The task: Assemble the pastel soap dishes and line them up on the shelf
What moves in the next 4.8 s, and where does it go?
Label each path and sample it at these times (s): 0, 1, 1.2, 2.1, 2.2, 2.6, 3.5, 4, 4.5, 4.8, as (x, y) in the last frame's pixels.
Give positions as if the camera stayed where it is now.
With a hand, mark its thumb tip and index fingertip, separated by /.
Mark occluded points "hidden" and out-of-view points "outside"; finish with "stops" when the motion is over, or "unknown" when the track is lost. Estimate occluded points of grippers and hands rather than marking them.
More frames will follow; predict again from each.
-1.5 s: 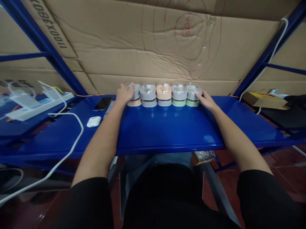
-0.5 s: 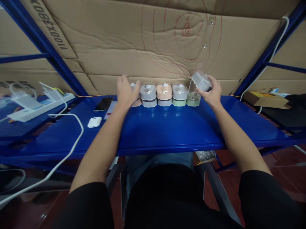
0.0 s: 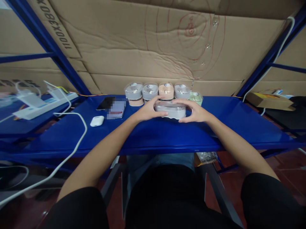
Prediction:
gray soap dish tray: (171, 112) (174, 118) (168, 107) (154, 109) (156, 106) (174, 120) (176, 120) (186, 120) (217, 102) (206, 99)
clear soap dish lid: (171, 105) (192, 109) (191, 111) (190, 111) (190, 111) (191, 111) (176, 115) (186, 116) (217, 99) (206, 96)
white scalloped soap dish base: (171, 118) (172, 123) (172, 123) (172, 123) (172, 123) (172, 123) (178, 127) (185, 127) (215, 107) hidden
left hand: (167, 115)/(166, 99) (173, 122)/(173, 120) (166, 110)/(164, 111) (153, 117)/(151, 108) (156, 115)/(154, 106) (171, 130)/(174, 119) (176, 129)/(170, 101) (175, 127)/(172, 105) (175, 125)/(172, 109) (174, 127)/(172, 110)
right hand: (177, 123)/(169, 104) (189, 116)/(187, 108) (191, 120)/(188, 107) (188, 121)/(184, 107) (188, 121)/(185, 107) (188, 121)/(184, 108) (174, 125)/(168, 109) (185, 124)/(182, 110) (215, 97)/(218, 96) (208, 94)/(211, 92)

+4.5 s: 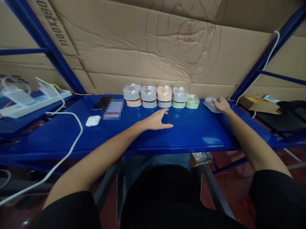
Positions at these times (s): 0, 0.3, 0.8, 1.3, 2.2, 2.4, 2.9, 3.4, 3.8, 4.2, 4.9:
gray soap dish tray: (213, 105) (203, 102) (205, 102) stops
clear soap dish lid: (213, 102) (203, 99) (205, 99) stops
green soap dish tray: (192, 102) (192, 102) (191, 102) (194, 116) (170, 109) (159, 110) (175, 115) (177, 120) stops
clear soap dish lid: (192, 99) (192, 99) (191, 99) (194, 112) (193, 109) (191, 112) (193, 112) (192, 106) (180, 116) (178, 117) (178, 117)
white scalloped soap dish base: hidden hidden hidden (195, 123) (179, 125) (179, 125) (179, 125) (179, 125) (179, 125) (179, 125) (179, 129)
left hand: (173, 127)/(170, 110) (172, 128)/(170, 112) (171, 128)/(170, 112) (172, 129)/(169, 109) (163, 118)/(164, 114) (157, 117)/(153, 113) (172, 125)/(168, 119) (174, 134)/(173, 110) (174, 133)/(173, 107) (176, 133)/(172, 105) (177, 131)/(173, 102)
right hand: (211, 100)/(214, 99) (205, 97)/(207, 96) (185, 107)/(189, 98) (182, 117)/(188, 106) (185, 115)/(187, 105) (185, 119)/(186, 108) (190, 121)/(188, 108) (186, 117)/(184, 97) (180, 128)/(171, 107) (178, 129)/(169, 111) (179, 128)/(169, 110)

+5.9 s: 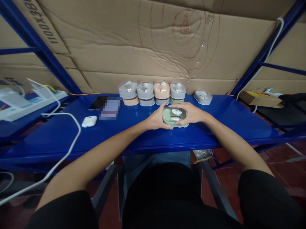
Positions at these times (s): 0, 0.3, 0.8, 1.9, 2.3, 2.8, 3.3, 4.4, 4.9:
left hand: (173, 130)/(169, 101) (173, 129)/(169, 101) (173, 129)/(170, 102) (172, 128)/(171, 104) (172, 128)/(170, 103) (172, 128)/(170, 104) (171, 128)/(170, 103) (169, 124)/(166, 100) (170, 128)/(170, 104)

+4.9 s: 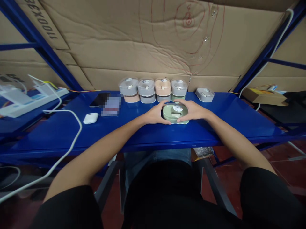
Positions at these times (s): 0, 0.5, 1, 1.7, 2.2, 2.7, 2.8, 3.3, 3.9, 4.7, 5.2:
green soap dish tray: (175, 114) (176, 116) (176, 116) (177, 115) (176, 115) (197, 107) (198, 105) (196, 102) (193, 94) stops
clear soap dish lid: (175, 111) (175, 112) (176, 111) (176, 111) (176, 112) (196, 104) (197, 101) (195, 99) (192, 91) stops
white scalloped soap dish base: (178, 123) (178, 123) (178, 123) (178, 123) (179, 124) (197, 115) (198, 113) (196, 110) hidden hidden hidden
gray soap dish tray: (179, 90) (179, 90) (179, 90) (179, 90) (179, 90) (179, 90) (179, 90) (179, 90) (179, 90) (178, 89) (172, 99)
clear soap dish lid: (179, 85) (179, 85) (179, 85) (179, 85) (179, 85) (179, 85) (179, 85) (179, 85) (179, 85) (179, 84) (172, 94)
left hand: (171, 125)/(171, 101) (173, 128)/(172, 103) (172, 127)/(171, 100) (171, 127)/(171, 99) (172, 126)/(172, 102) (170, 119)/(169, 104) (170, 119)/(169, 104) (170, 119)/(170, 107) (170, 119)/(170, 109) (170, 119)/(170, 110) (166, 106)/(164, 94)
right hand: (177, 123)/(171, 101) (177, 124)/(170, 108) (177, 122)/(171, 107) (176, 121)/(171, 107) (175, 123)/(168, 105) (186, 107)/(196, 100) (188, 103)/(200, 98) (188, 107)/(201, 99) (188, 101)/(189, 101) (175, 98)/(176, 82) (177, 105)/(172, 88)

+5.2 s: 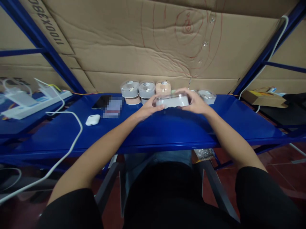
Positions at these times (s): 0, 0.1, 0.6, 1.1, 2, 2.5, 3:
gray soap dish tray: (172, 102) (169, 110) (171, 117) (163, 105) (174, 119) (173, 117) (171, 116)
clear soap dish lid: (172, 97) (168, 104) (175, 104) (191, 109) (186, 100) (171, 110) (171, 112)
white scalloped soap dish base: (173, 106) (170, 115) (172, 122) stops
left hand: (166, 108)/(164, 96) (166, 113)/(166, 99) (172, 126)/(171, 103) (164, 109)/(160, 110) (171, 130)/(174, 107) (172, 128)/(166, 101) (171, 124)/(166, 104)
right hand: (177, 107)/(172, 91) (174, 116)/(166, 100) (176, 113)/(173, 101) (187, 116)/(186, 105) (182, 111)/(181, 96) (169, 121)/(164, 103) (173, 126)/(165, 105)

